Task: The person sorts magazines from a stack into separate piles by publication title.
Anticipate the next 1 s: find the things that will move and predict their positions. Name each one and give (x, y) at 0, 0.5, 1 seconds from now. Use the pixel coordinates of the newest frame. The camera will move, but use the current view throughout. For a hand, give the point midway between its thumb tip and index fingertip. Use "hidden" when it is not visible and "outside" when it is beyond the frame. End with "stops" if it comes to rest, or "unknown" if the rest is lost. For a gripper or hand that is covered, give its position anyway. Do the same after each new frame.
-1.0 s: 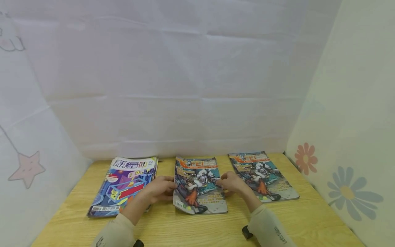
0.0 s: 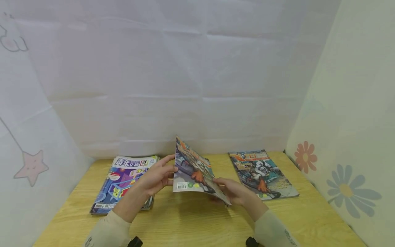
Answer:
magazine with orange title and anime cover: (197, 174) (218, 178) (246, 176)
left hand: (173, 163) (188, 176) (214, 183)
right hand: (209, 181) (237, 177) (261, 176)

